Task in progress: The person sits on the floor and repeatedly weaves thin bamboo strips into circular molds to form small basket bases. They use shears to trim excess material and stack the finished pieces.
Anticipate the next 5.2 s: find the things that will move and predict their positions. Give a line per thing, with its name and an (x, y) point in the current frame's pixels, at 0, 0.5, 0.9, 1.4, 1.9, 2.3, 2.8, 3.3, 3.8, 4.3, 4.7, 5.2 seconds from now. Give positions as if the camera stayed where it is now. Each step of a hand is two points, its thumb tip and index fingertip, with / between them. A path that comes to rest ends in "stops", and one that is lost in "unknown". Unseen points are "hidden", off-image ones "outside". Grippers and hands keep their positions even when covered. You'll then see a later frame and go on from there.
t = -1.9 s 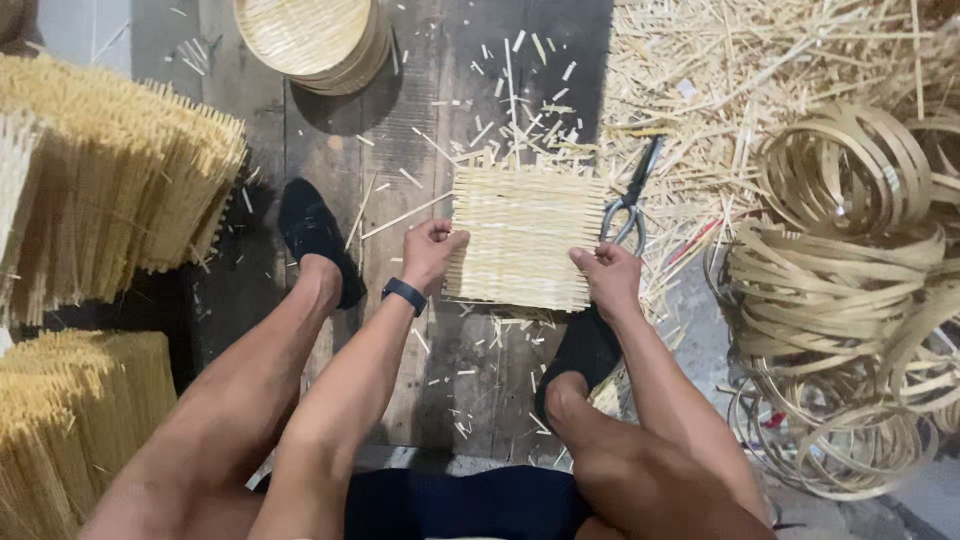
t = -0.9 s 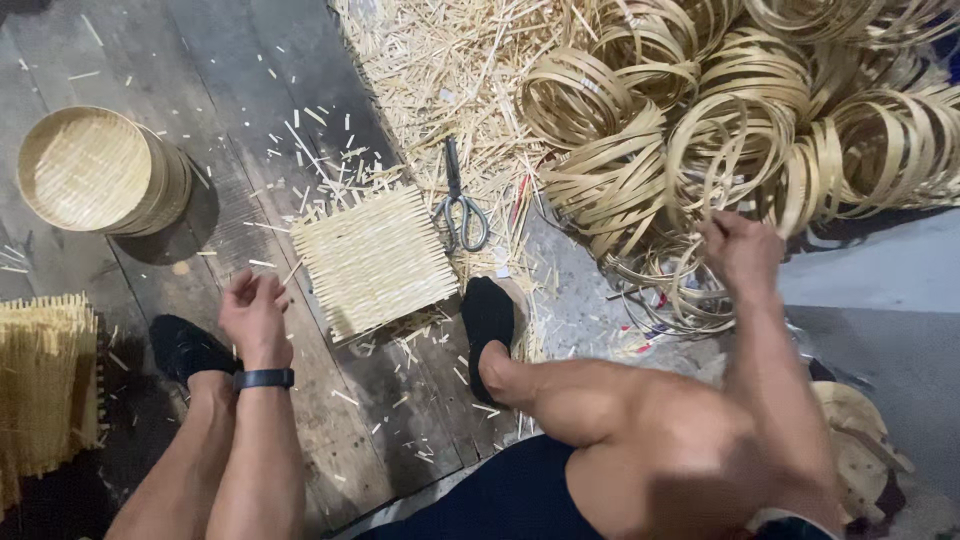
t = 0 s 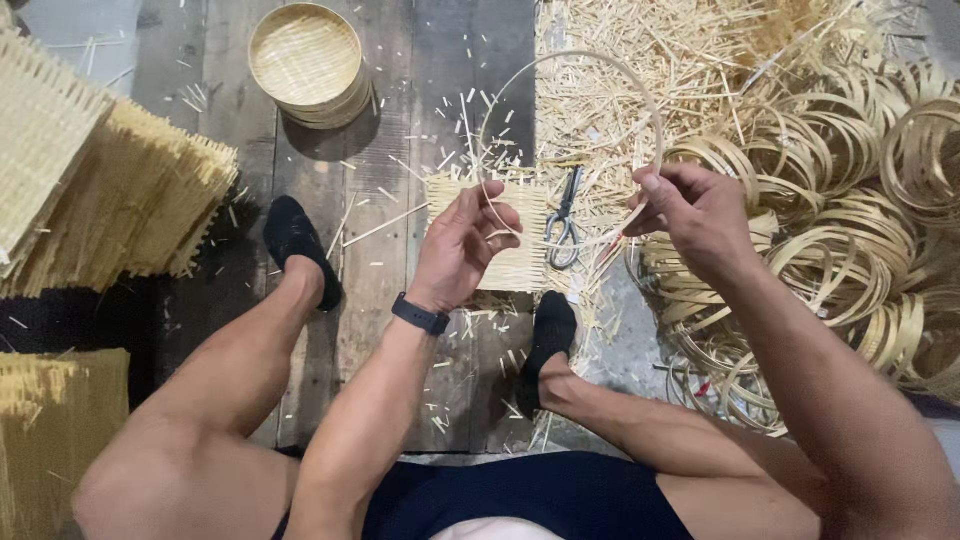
woven bamboo mat: (502, 240) (502, 240) (502, 240) (502, 240) (502, 240) (502, 240) (502, 240) (502, 240) (490, 220) (480, 243) (485, 226) (471, 238)
thin bamboo hoop: (570, 150) (543, 189) (497, 244) (488, 231) (480, 249) (479, 246) (482, 250) (481, 254) (480, 244) (477, 259) (480, 240) (471, 249)
left hand: (471, 200)/(500, 192) (528, 252)/(526, 229) (440, 164)/(444, 196) (428, 199)/(430, 202) (434, 244)/(429, 231) (433, 237)/(430, 232) (436, 242)/(430, 236) (444, 233)/(438, 223) (476, 202)/(472, 202) (474, 211)/(464, 216) (455, 208)/(443, 191) (429, 231)/(428, 240)
right hand: (646, 182)/(635, 183) (616, 143)/(580, 163) (559, 170)/(572, 209) (544, 228)/(545, 222) (528, 250)/(533, 245) (527, 244)/(533, 241) (529, 248)/(534, 245) (497, 264)/(511, 237) (451, 294)/(452, 265) (496, 213)/(491, 217) (462, 185)/(463, 195) (447, 195)/(464, 197)

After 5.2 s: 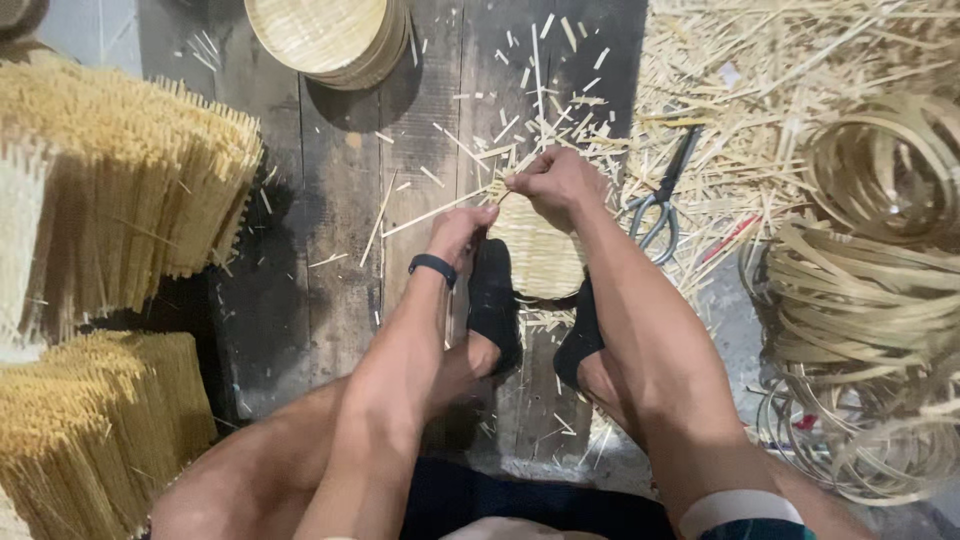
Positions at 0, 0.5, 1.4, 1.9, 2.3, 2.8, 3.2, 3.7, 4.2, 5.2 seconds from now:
woven bamboo mat: (537, 245) (598, 233) hidden hidden (537, 263) (535, 258) (536, 257) (536, 255) hidden hidden
thin bamboo hoop: (540, 240) (580, 218) (559, 241) (549, 253) (535, 259) stops
round wooden mold: hidden (573, 201) (554, 242) (549, 253) (537, 258) stops
large metal shears: (665, 198) (665, 198) (665, 198) (665, 198) (647, 218) (600, 297) (654, 287) (636, 251) (611, 238) (629, 236)
left hand: (491, 208)/(490, 217) (561, 254)/(563, 243) (438, 241)/(438, 234) (529, 262)/(499, 234) (563, 297)/(543, 223) (556, 295)/(549, 226) (561, 296)/(540, 223) (551, 301)/(549, 226) (524, 291)/(567, 239) (544, 294)/(547, 229)
right hand: (511, 177)/(536, 173) (742, 263)/(756, 250) (520, 266)/(519, 216) (565, 242)/(586, 208) (628, 251)/(651, 243) (586, 305)/(591, 319) (629, 297)/(658, 297) (638, 261)/(659, 248) (626, 258)/(654, 239) (639, 253)/(666, 242)

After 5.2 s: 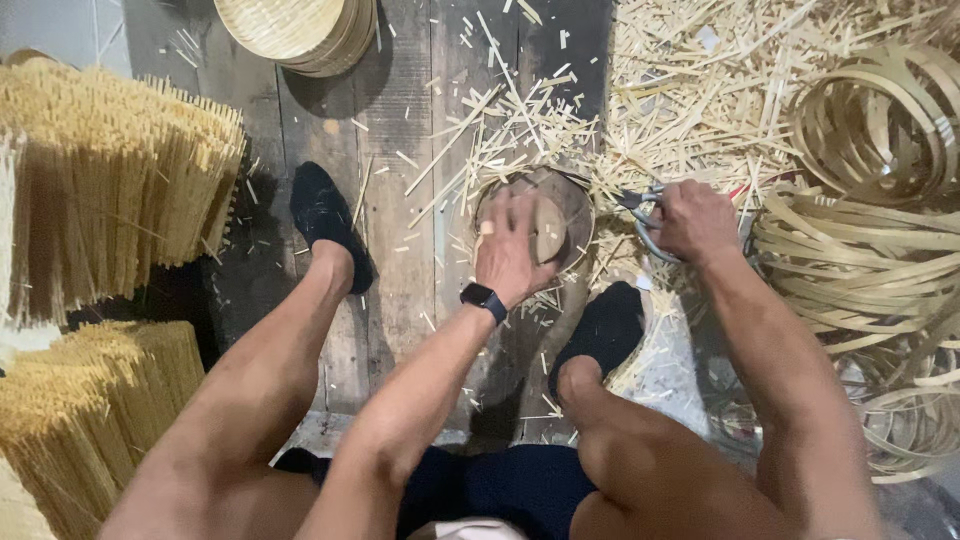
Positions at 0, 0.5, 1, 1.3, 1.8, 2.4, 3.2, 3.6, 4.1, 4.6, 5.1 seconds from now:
thin bamboo hoop: (534, 222) (536, 226) (538, 227) (533, 227) (537, 230) (523, 230) (547, 260) (548, 258) (552, 255) (546, 236) (546, 235)
round wooden mold: (534, 222) (538, 226) (539, 228) (534, 227) (538, 229) (525, 232) (546, 262) (547, 258) (551, 254) (543, 236) (556, 238)
large metal shears: (630, 201) (615, 201) (609, 197) (617, 199) (606, 199) (618, 202) (678, 170) stops
left hand: (539, 263)/(540, 195) (537, 274)/(555, 203) (554, 268)/(538, 196) (554, 264)/(532, 195) (549, 269)/(543, 195) (522, 269)/(557, 208) (536, 210)/(531, 206) (526, 205)/(522, 200) (503, 257)/(494, 254) (532, 283)/(534, 293) (539, 261)/(521, 235)
right hand: (643, 220)/(672, 207) (638, 219)/(666, 196) (629, 218)/(658, 196) (641, 220)/(669, 197) (627, 222)/(659, 201) (644, 216)/(663, 202) (593, 240)/(600, 239) (596, 242)/(602, 243) (599, 264)/(602, 267) (583, 271)/(580, 277) (562, 252)/(591, 226)

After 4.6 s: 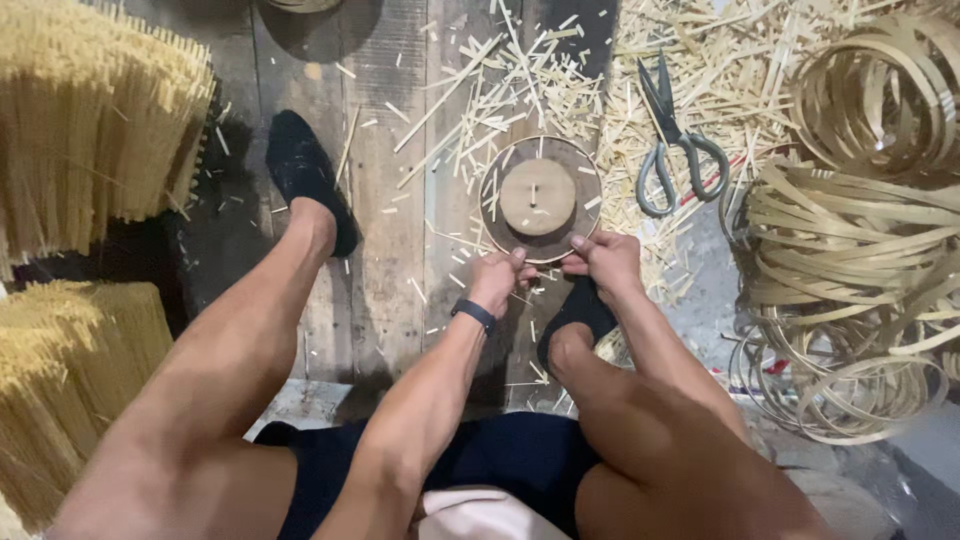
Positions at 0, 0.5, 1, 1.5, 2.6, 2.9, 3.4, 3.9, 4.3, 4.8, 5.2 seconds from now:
woven bamboo mat: hidden (540, 183) (540, 181) (502, 178) outside outside outside stops
thin bamboo hoop: (540, 199) (547, 194) (546, 194) (495, 178) outside outside outside stops
round wooden mold: (538, 198) (557, 196) (552, 196) (653, 220) (593, 210) (573, 199) (537, 183) (487, 179) (487, 179) hidden hidden
woven bamboo mat: hidden hidden hidden hidden outside outside outside outside outside (518, 186) (513, 181)
left hand: (521, 249)/(523, 260) (536, 221)/(517, 195) (515, 199)/(519, 174) (488, 151)/(467, 135) outside outside outside outside outside (473, 243)/(470, 218) (452, 184)/(447, 177)
right hand: (575, 238)/(572, 244) (559, 214)/(588, 190) (564, 204)/(545, 195) (709, 245)/(653, 200) (656, 232)/(631, 205) (640, 200)/(605, 184) (617, 200)/(587, 197) (556, 234)/(545, 237) (574, 224)/(556, 227) (564, 196)/(574, 188) (568, 188)/(589, 171)

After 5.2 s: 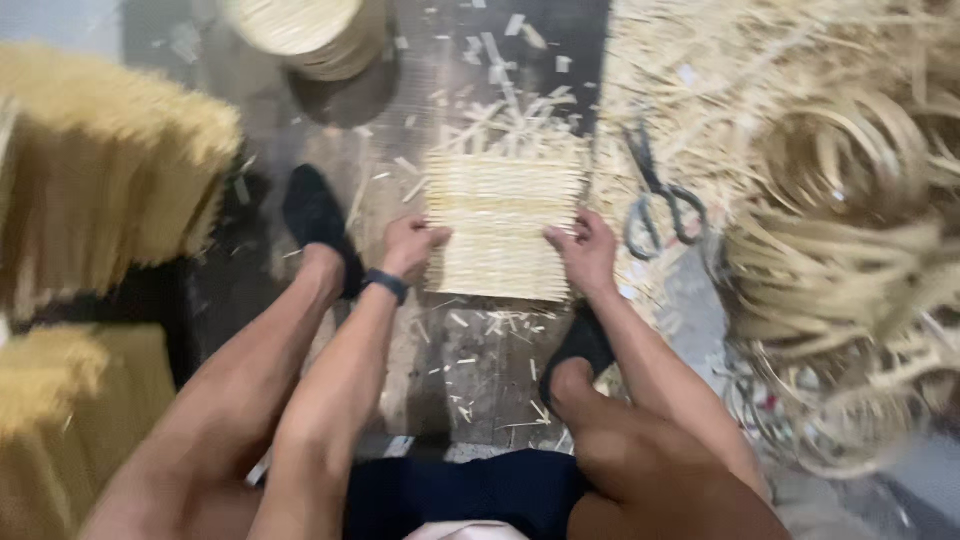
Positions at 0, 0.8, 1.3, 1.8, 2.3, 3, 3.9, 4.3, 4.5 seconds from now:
woven bamboo mat: (501, 228) (524, 225) stops
thin bamboo hoop: hidden outside (740, 210) (606, 229) (593, 430) (566, 287) (524, 224) stops
left hand: (445, 234)/(440, 229) (418, 184)/(396, 164) (583, 188)/(615, 176) (466, 214)/(499, 212) (556, 224)/(562, 311) (487, 196)/(484, 228) (464, 224)/(461, 210) (466, 216)/(462, 208) (468, 217)/(460, 208)
right hand: (551, 232)/(568, 217) (871, 344)/(883, 339) (800, 361)/(778, 332) (721, 216)/(738, 193) (535, 347)/(560, 343) (698, 224)/(656, 254) (584, 223)/(591, 210) stops

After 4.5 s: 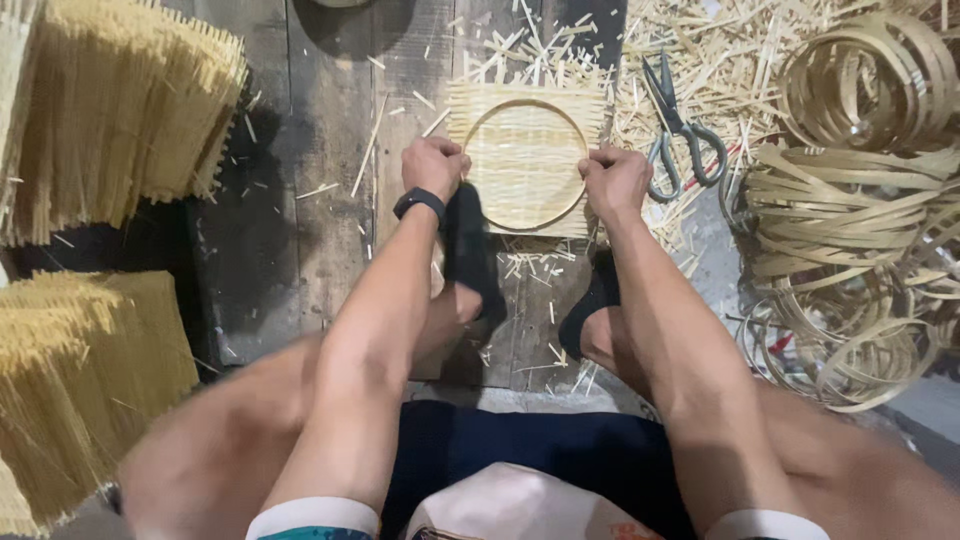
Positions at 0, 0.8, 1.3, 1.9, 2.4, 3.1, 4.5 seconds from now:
round wooden mold: hidden hidden hidden hidden hidden (546, 110) (531, 177)
large metal shears: (675, 127) (675, 127) (675, 127) (675, 127) (675, 127) (675, 127) (658, 145)
woven bamboo mat: (525, 159) (525, 159) (534, 145) (512, 170) (505, 169) (574, 135) (534, 177)
thin bamboo hoop: (525, 165) (523, 178) (525, 161) (513, 178) (509, 175) (557, 125) (531, 177)
left hand: (464, 162)/(456, 153) (464, 148)/(462, 145) (514, 108)/(511, 107) (513, 118)/(502, 112) (459, 151)/(459, 157) (525, 174)/(526, 147) (556, 208)/(526, 145)
right hand: (586, 165)/(591, 157) (508, 215)/(532, 150) (488, 232)/(491, 181) (541, 94)/(531, 99) (463, 113)/(491, 114) (731, 157)/(741, 156) (643, 202)/(684, 173)

